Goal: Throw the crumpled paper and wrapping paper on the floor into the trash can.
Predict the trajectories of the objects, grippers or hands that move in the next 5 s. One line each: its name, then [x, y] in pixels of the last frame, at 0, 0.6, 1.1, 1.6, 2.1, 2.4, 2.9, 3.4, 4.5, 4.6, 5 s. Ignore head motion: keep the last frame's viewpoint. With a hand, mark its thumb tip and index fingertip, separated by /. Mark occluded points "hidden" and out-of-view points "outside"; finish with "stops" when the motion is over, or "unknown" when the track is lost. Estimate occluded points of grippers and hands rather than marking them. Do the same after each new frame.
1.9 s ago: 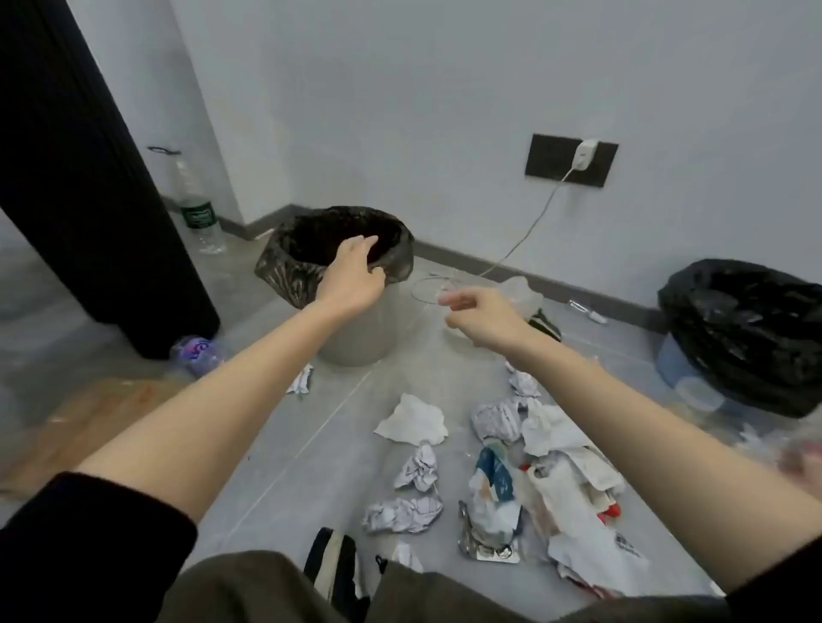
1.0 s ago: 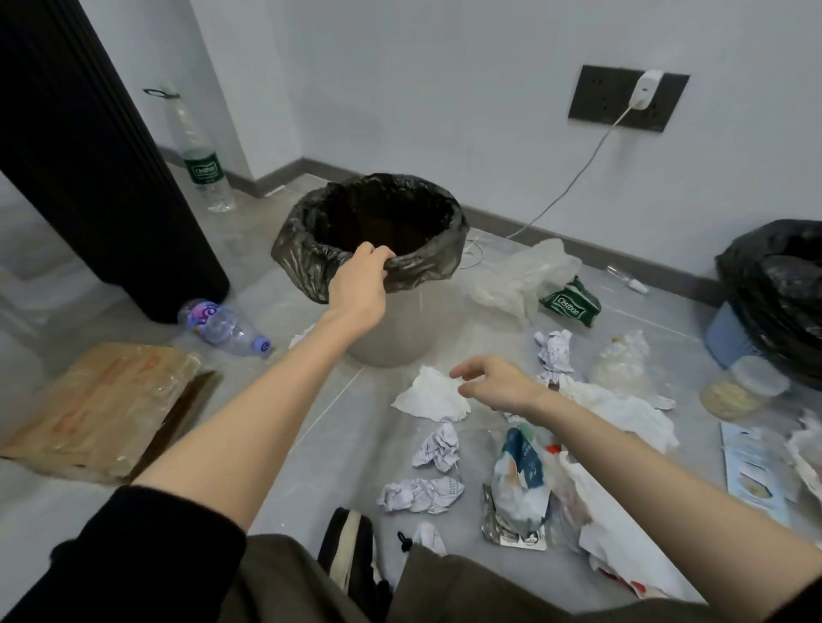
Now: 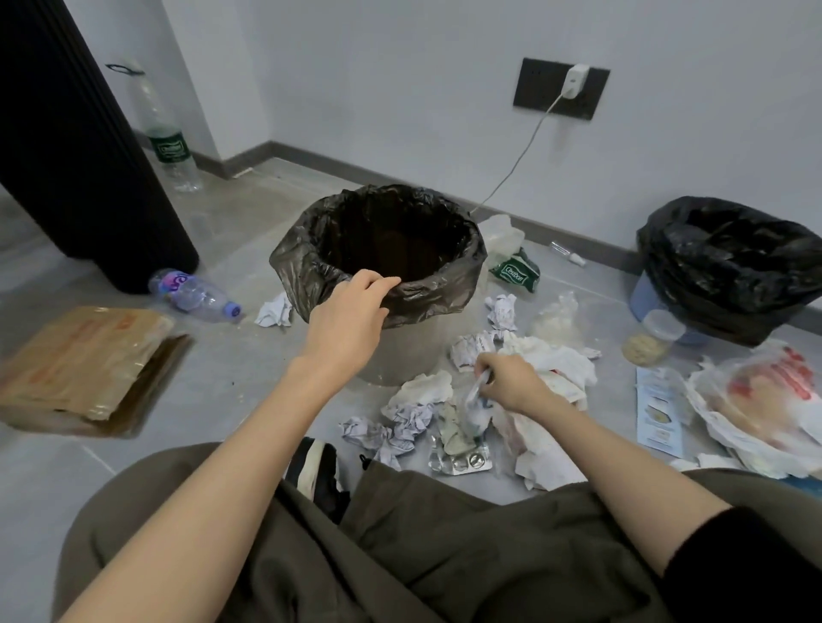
blue and white wrapper: [477, 401] [455, 209] [397, 280] stops
red and clear wrapper bunched with white paper: [537, 417] [537, 417] [537, 417] [537, 417] [529, 397] [509, 419] [515, 419] [564, 219] hidden hidden hidden
foil blister pack bunched with crumpled paper: [456, 447] [456, 447] [456, 447] [456, 447] [456, 447] [456, 447] [456, 447] [456, 447] [456, 447] [456, 447] [424, 442]
left hand: [381, 301]/[393, 267] [377, 304]/[383, 295] [409, 309]/[414, 283] [394, 317]/[442, 281] [399, 316]/[443, 281] [402, 314]/[445, 279] [401, 315]/[446, 280] [397, 299]/[402, 265] [395, 316]/[399, 285] [391, 305]/[406, 285] [380, 295]/[398, 277]
right hand: [488, 387]/[479, 379] [474, 215]/[465, 202] [519, 318]/[512, 302] [513, 433]/[520, 385] [485, 409]/[519, 363] [487, 464]/[492, 394] [525, 412]/[516, 383] [585, 217]/[588, 184] [463, 321]/[469, 322] [467, 383]/[471, 379] [454, 479]/[399, 412]

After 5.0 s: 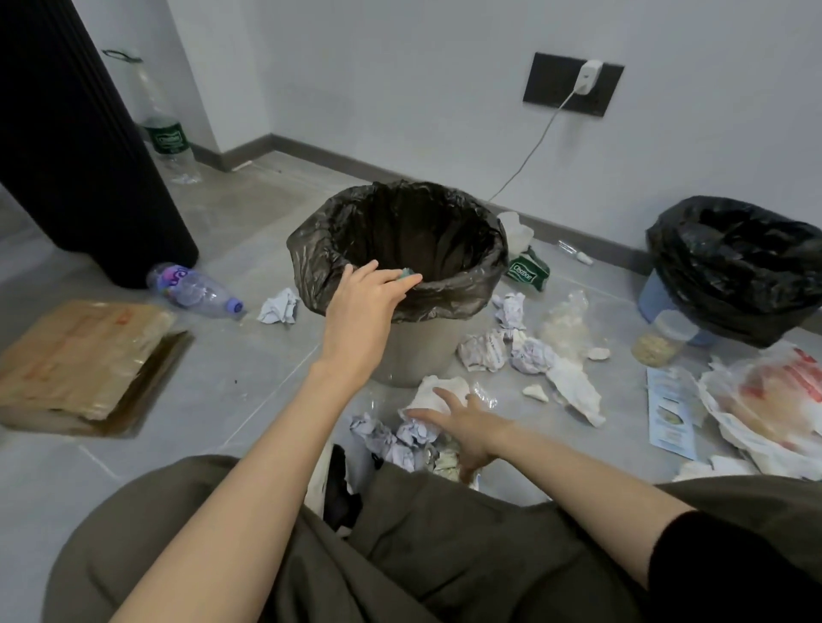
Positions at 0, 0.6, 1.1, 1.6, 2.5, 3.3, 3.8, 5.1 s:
foil blister pack bunched with crumpled paper: [437, 443] [464, 427] [549, 358] [493, 211] hidden hidden hidden hidden
elongated crumpled printed paper: [380, 439] [380, 439] [380, 439] [380, 439] [380, 439] [406, 426] [428, 396] [402, 221]
crumpled printed paper wad: [482, 351] [482, 351] [482, 351] [482, 351] [482, 351] [486, 349] [479, 357] [476, 212]
left hand: [396, 292]/[415, 273] [405, 288]/[424, 268] [411, 290]/[424, 255] [366, 288]/[366, 248] [392, 424]/[409, 395] [383, 413]/[395, 400] [418, 395]/[420, 379] [401, 217]/[390, 239]
right hand: [468, 482]/[410, 412] [460, 433]/[449, 387] [544, 352]/[556, 311] [501, 198]/[523, 144] [502, 304]/[505, 295] [504, 365]/[499, 345] [486, 376]/[489, 339] [488, 212]/[520, 200]

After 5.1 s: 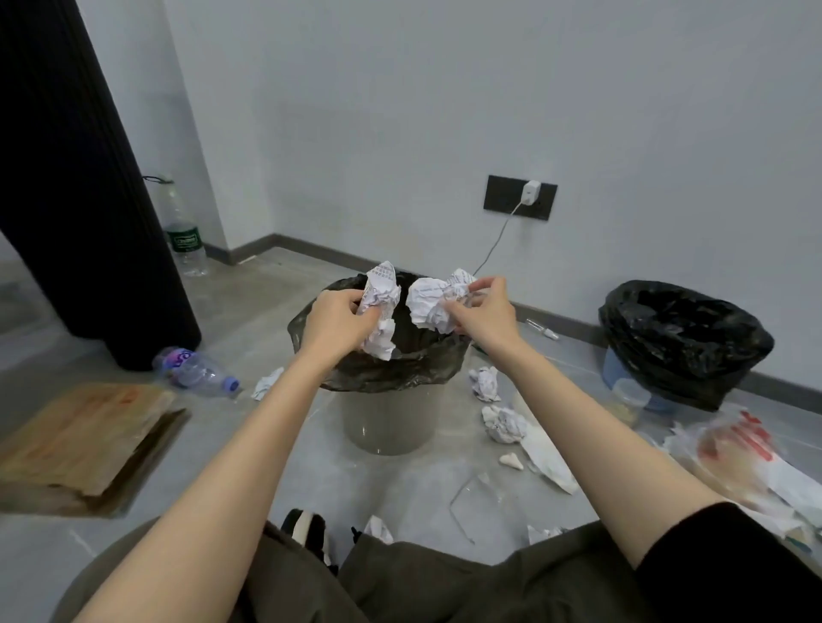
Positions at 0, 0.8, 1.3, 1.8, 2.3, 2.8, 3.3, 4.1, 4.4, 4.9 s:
elongated crumpled printed paper: [379, 308] [402, 340] stops
crumpled white paper: [378, 529] [378, 529] [374, 526] [430, 468] [451, 352] hidden hidden hidden hidden hidden
white wrapping paper sheet: [545, 533] [545, 533] [545, 533] [545, 533] [545, 533] [545, 533] [545, 533] [536, 536] [557, 443] [595, 401]
left hand: [376, 306]/[369, 323] [374, 365]/[379, 335] [388, 375]/[397, 334] [389, 377]/[396, 338] [371, 369]/[380, 342] [377, 364]/[385, 342] [464, 430]/[476, 418] [454, 475]/[463, 461] [475, 448]/[482, 436] [539, 475]/[551, 449]
right hand: [446, 301]/[470, 291] [405, 474]/[394, 478] [376, 528]/[376, 516] [441, 425]/[440, 425] [484, 332]/[482, 333] [454, 330]/[457, 323] [557, 493]/[546, 477] [539, 508]/[535, 500] [563, 430]/[563, 418] [615, 401]/[621, 396]

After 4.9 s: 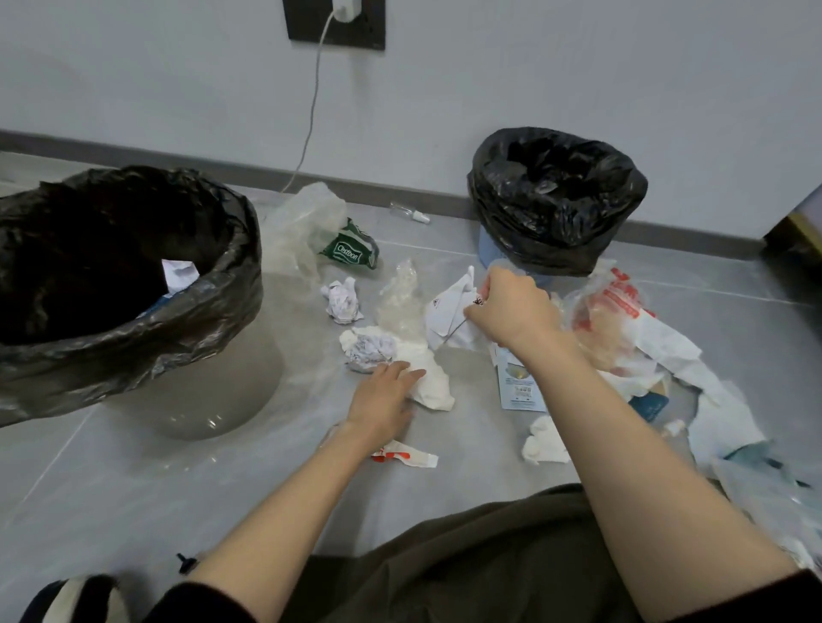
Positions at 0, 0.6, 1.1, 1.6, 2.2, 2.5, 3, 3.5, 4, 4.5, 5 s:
white wrapping paper sheet: [453, 311] [431, 258] [217, 91] [91, 306] stops
white tissue piece: [428, 380] [401, 328] [64, 166] hidden hidden hidden hidden hidden hidden hidden hidden
red and white wrapper strip: [405, 455] [405, 455] [405, 455] [405, 455] [405, 455] [405, 455] [385, 471] [395, 490] [335, 443] [324, 467] [251, 385]
left hand: [410, 403]/[421, 367] [387, 329]/[393, 332] [5, 158]/[29, 156] outside [238, 411]/[256, 377] [256, 440]/[271, 416] [257, 448]/[275, 423] [263, 447]/[282, 424] [264, 445]/[279, 427] [258, 443]/[271, 422] [218, 413]/[189, 454]
right hand: [478, 305]/[486, 296] [454, 260]/[468, 256] [219, 92]/[245, 83] [124, 211]/[145, 189] [359, 414]/[345, 397] [373, 456]/[366, 417] [380, 436]/[379, 439] [374, 461]/[364, 459] [347, 429]/[350, 427] [333, 441]/[325, 445] [232, 407]/[227, 389]

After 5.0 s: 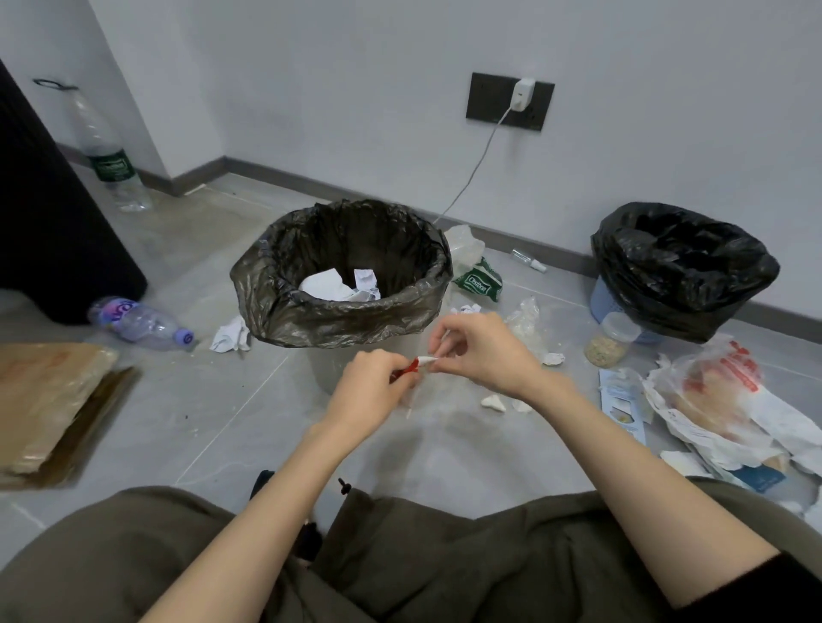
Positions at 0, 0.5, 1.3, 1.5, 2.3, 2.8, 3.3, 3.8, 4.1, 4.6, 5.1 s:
red and white wrapper strip: [415, 367] [353, 231] [375, 284] [375, 284] [375, 284] [375, 284] [375, 284] [375, 284] [375, 284] [375, 284] hidden
crumpled printed paper ball: [489, 365] [489, 365] [489, 365] [489, 365] [489, 365] [484, 378] [532, 347] [533, 353] [535, 321] [558, 264] [395, 225]
white tissue sheet: [522, 375] [522, 375] [522, 375] [522, 375] [522, 375] [522, 375] [498, 387] [507, 398] [507, 397] [531, 322] [367, 266]
small white tissue scrap: [528, 395] [528, 395] [528, 395] [528, 395] [528, 395] [528, 395] [528, 395] [528, 395] [517, 421] [512, 426] [512, 426]
left hand: [418, 373]/[405, 393] [345, 212]/[353, 243] [423, 296]/[438, 275] [452, 353]/[468, 339] [433, 401]/[442, 390] [432, 388]/[442, 376] [476, 391]/[474, 364] [493, 395]/[491, 385] [485, 381]/[484, 376] [492, 300]/[502, 289] [327, 253]/[329, 247]
right hand: [433, 370]/[436, 356] [462, 308]/[450, 293] [504, 348]/[493, 337] [515, 369]/[503, 359] [490, 396]/[481, 387] [471, 391]/[490, 370] [512, 347]/[534, 350] [515, 351]/[538, 358] [520, 324]/[542, 326] [530, 269]/[537, 279] [369, 238]/[397, 227]

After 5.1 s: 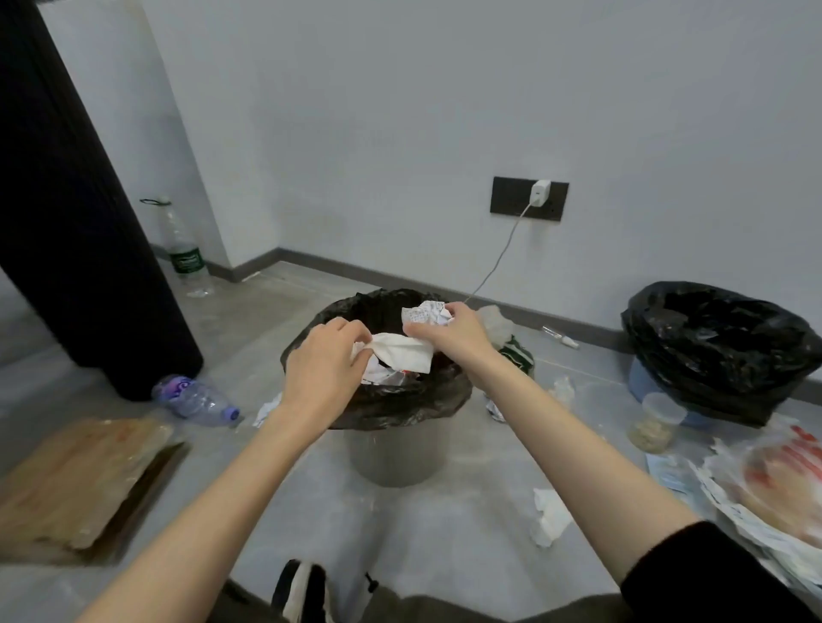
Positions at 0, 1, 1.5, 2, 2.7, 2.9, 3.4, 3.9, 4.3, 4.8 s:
small white tissue scrap: [551, 516] [551, 516] [544, 519] [535, 526] [430, 322] [423, 363] hidden hidden hidden hidden
small crumpled paper ball with clear plastic wrap: [495, 409] [495, 409] [495, 409] [495, 409] [495, 409] [495, 409] [495, 409] [495, 409] [494, 404] [504, 423]
left hand: [367, 342]/[368, 336] [432, 396]/[439, 365] [438, 398]/[447, 365] [438, 408]/[447, 360] [392, 389]/[403, 374] [394, 387]/[404, 374] [449, 387]/[456, 362] [454, 373]/[462, 351] [455, 372]/[463, 352] [450, 379]/[458, 354]
right hand: [404, 327]/[429, 315] [521, 463]/[514, 452] [534, 528]/[568, 486] [536, 524]/[542, 518] [430, 325]/[434, 332] [423, 326]/[428, 316] [541, 385]/[542, 374] [486, 404]/[511, 379] [483, 411]/[500, 398] [492, 434]/[510, 415]

